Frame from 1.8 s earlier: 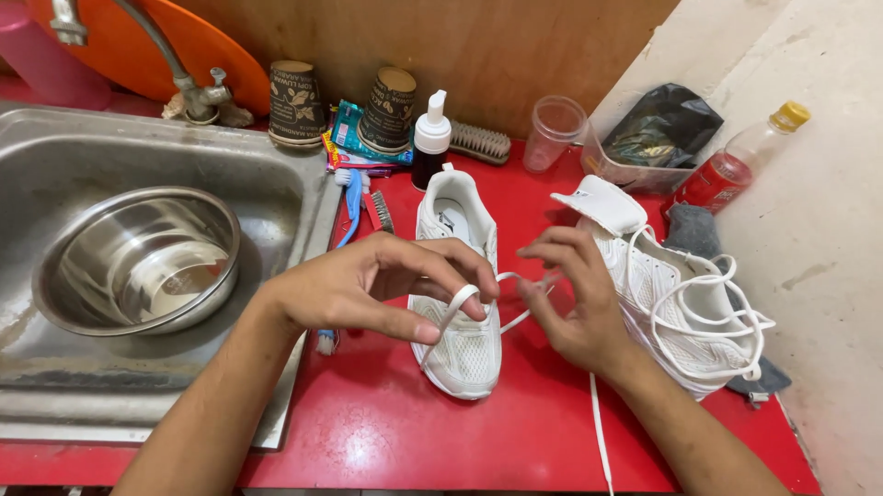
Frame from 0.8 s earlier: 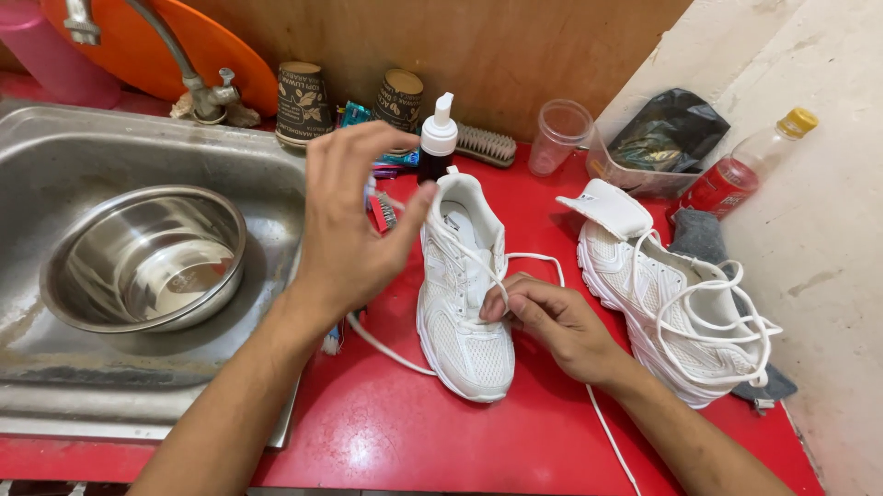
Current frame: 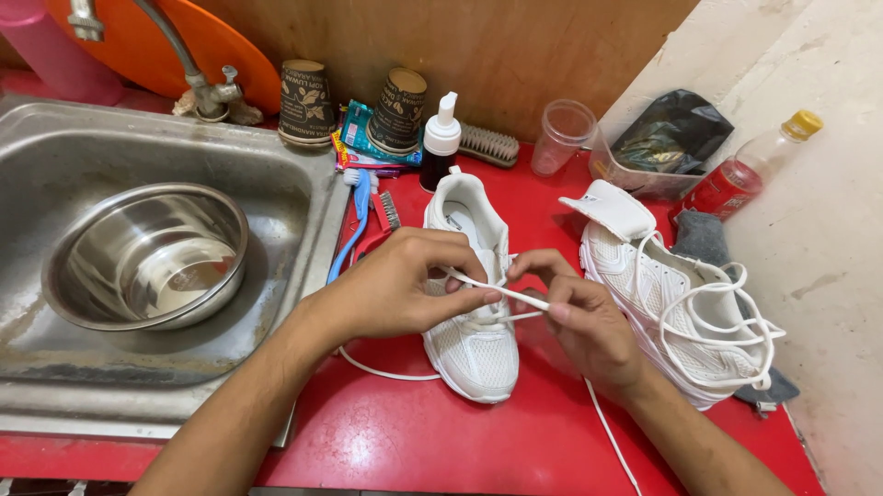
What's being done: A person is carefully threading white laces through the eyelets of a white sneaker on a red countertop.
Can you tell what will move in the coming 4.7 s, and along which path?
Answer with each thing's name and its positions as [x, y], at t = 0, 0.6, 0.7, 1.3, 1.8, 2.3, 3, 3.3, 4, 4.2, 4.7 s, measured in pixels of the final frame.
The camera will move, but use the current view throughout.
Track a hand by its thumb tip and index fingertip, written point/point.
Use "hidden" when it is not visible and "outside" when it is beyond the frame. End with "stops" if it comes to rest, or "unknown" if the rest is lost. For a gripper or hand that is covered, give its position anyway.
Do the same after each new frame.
white shoelace: [502, 293] [498, 287] [499, 282] [505, 297] [486, 313] [492, 319] [494, 320] [491, 319] [501, 313] [501, 294] [493, 315]
left hand: [492, 297]/[492, 293] [462, 225]/[446, 260] [443, 201]/[438, 243] [415, 167]/[417, 197] [481, 303]/[488, 294] [473, 327]/[485, 323] [477, 324]/[484, 324] [482, 324]/[488, 319] [487, 288]/[485, 290] [487, 293]/[478, 301] [478, 299]/[481, 302]
right hand: [550, 308]/[554, 332] [521, 314]/[513, 280] [531, 309]/[520, 313] [535, 299]/[540, 297] [507, 310]/[497, 306] [506, 315]/[493, 313] [500, 323]/[492, 315] [498, 325]/[490, 315] [526, 284]/[515, 281] [595, 236]/[581, 238] [509, 314]/[512, 291]

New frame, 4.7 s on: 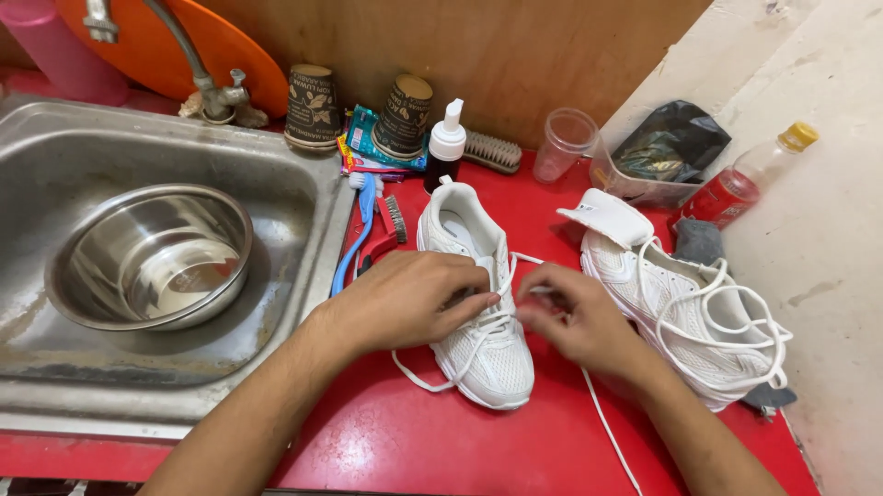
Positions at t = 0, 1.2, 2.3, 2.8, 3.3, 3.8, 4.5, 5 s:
white shoelace: [497, 317] [517, 311] [514, 313] [512, 311] [517, 309] [526, 311] [508, 303] [507, 305]
left hand: [485, 300]/[487, 303] [530, 405]/[487, 346] [494, 312]/[501, 309] [503, 354]/[469, 332] [510, 359]/[477, 322] [502, 364]/[480, 314] [487, 362]/[471, 320] [488, 329]/[474, 324]
right hand: [513, 316]/[516, 294] [515, 315]/[528, 309] [526, 285]/[548, 313] [540, 270]/[521, 296] [563, 253]/[561, 299] [646, 222]/[650, 257] [561, 257]/[607, 291] [509, 332]/[510, 272]

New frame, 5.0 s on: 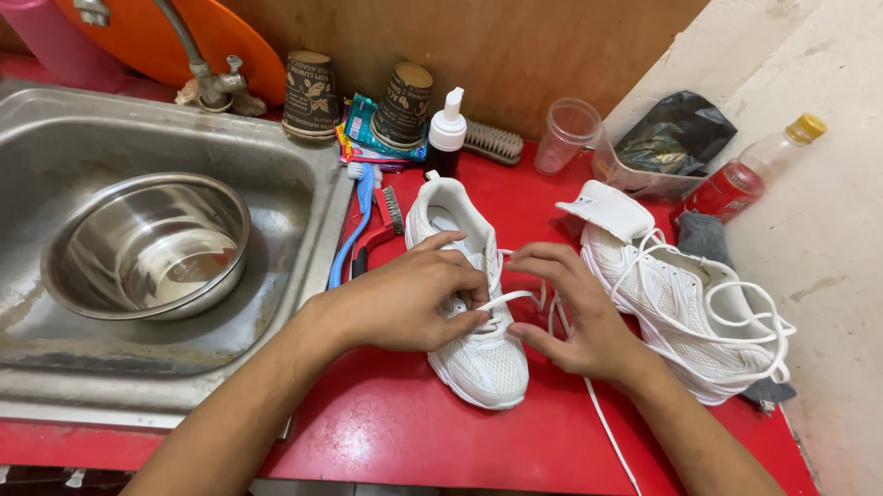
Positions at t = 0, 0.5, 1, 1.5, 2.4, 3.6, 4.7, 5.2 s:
white sneaker: [466, 296] [435, 297] [435, 299] [437, 298] [433, 297] [436, 297] [454, 296] [457, 295]
white shoelace: [505, 299] [491, 284] [500, 291] [509, 326] [486, 318] [474, 320] [483, 312] [485, 317]
left hand: [485, 323]/[471, 318] [464, 294]/[460, 280] [487, 303]/[488, 299] [512, 300]/[529, 241] [465, 211]/[484, 199] [454, 271]/[461, 236] [470, 301]/[471, 292] [482, 306]/[485, 296]
right hand: [507, 326]/[509, 265] [503, 309]/[498, 308] [605, 227]/[556, 235] [582, 255]/[544, 287] [513, 333]/[507, 264] [484, 328]/[477, 325] [504, 303]/[498, 300] [501, 309]/[499, 304]

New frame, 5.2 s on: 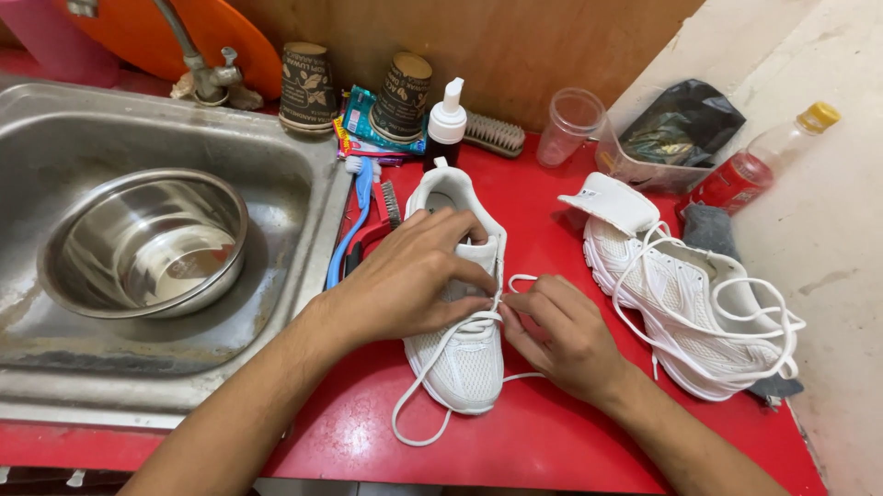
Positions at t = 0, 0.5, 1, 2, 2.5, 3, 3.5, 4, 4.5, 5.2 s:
white sneaker: [458, 293] [457, 296] [452, 293] [454, 295] [454, 290] [458, 292] [463, 295] [487, 294] stops
white shoelace: [486, 316] [481, 312] [491, 303] [484, 308] [478, 307] [473, 313] [478, 309] [500, 313] [530, 291] [501, 311]
left hand: [483, 304]/[486, 295] [479, 257]/[471, 260] [403, 153]/[406, 156] [460, 227]/[458, 227] [485, 258]/[490, 230] [472, 301]/[450, 297] [445, 223]/[441, 232] [489, 271]/[482, 241] [464, 310]/[466, 296] [328, 140]/[325, 133]
right hand: [502, 308]/[500, 302] [513, 308]/[490, 281] [498, 341]/[485, 289] [493, 323]/[491, 289] [506, 309]/[500, 305] [493, 319]/[485, 314] [500, 307]/[495, 288] [521, 273]/[511, 274] [761, 233]/[665, 238] [618, 234]/[592, 229]

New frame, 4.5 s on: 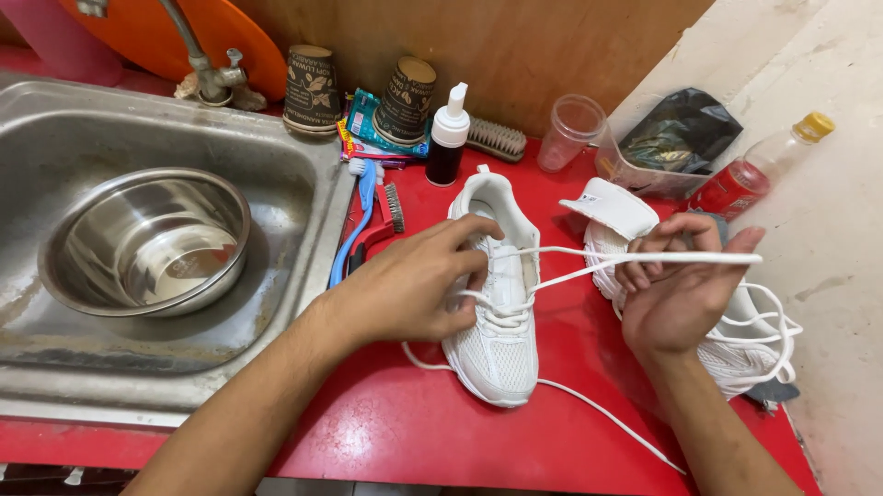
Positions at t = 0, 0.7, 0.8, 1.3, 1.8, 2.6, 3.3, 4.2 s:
white shoelace: [531, 289] [504, 308] [505, 311] [478, 305] [473, 301] [455, 309] [485, 315] [492, 312]
left hand: [466, 308]/[469, 294] [334, 137]/[331, 130] [347, 139]/[349, 136] [473, 214]/[485, 244] [304, 108]/[321, 108] [208, 80]/[205, 45] [467, 291]/[475, 281] [475, 302]/[482, 297]
right hand: [759, 232]/[665, 238] [618, 233]/[593, 228] [603, 253]/[581, 247] [485, 338]/[487, 332] [530, 357]/[535, 371] [509, 347]/[493, 346] [503, 315]/[490, 302] [499, 307]/[491, 292]

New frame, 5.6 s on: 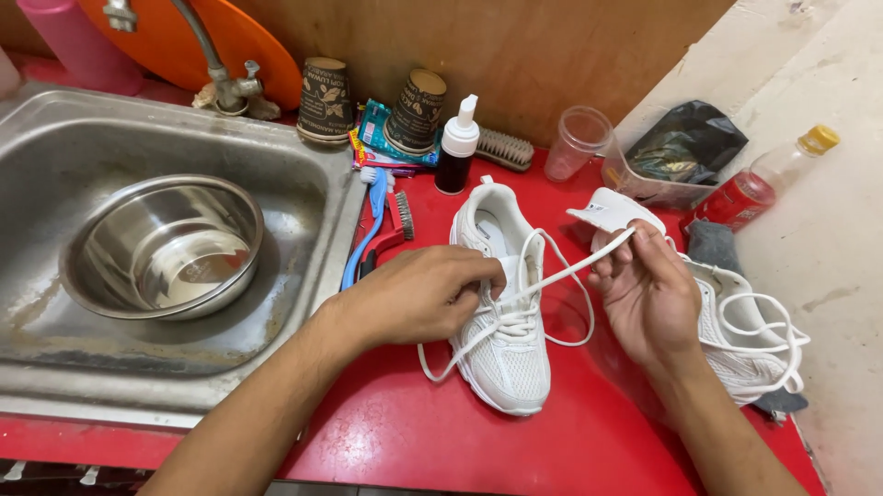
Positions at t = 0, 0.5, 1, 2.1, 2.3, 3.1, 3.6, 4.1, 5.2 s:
white sneaker: [499, 299] [500, 300] [500, 299] [500, 301] [499, 302] [500, 306] [495, 307] [496, 310] [480, 317]
white shoelace: [519, 296] [516, 305] [525, 294] [515, 317] [520, 309] [524, 310] [518, 315] [516, 310] [517, 305]
left hand: [464, 294]/[507, 279] [473, 298]/[511, 283] [472, 288]/[506, 283] [494, 316]/[497, 310] [493, 325]/[493, 314] [506, 345]/[494, 311] [498, 268]/[478, 252] [506, 289]/[523, 249] [500, 316]/[508, 295]
right hand: [643, 235]/[631, 236] [519, 303]/[524, 265] [649, 234]/[639, 243] [519, 305]/[509, 307] [541, 285]/[547, 290] [545, 286]/[577, 317] [542, 292]/[541, 253] [536, 304]/[523, 270] [557, 280]/[552, 272]

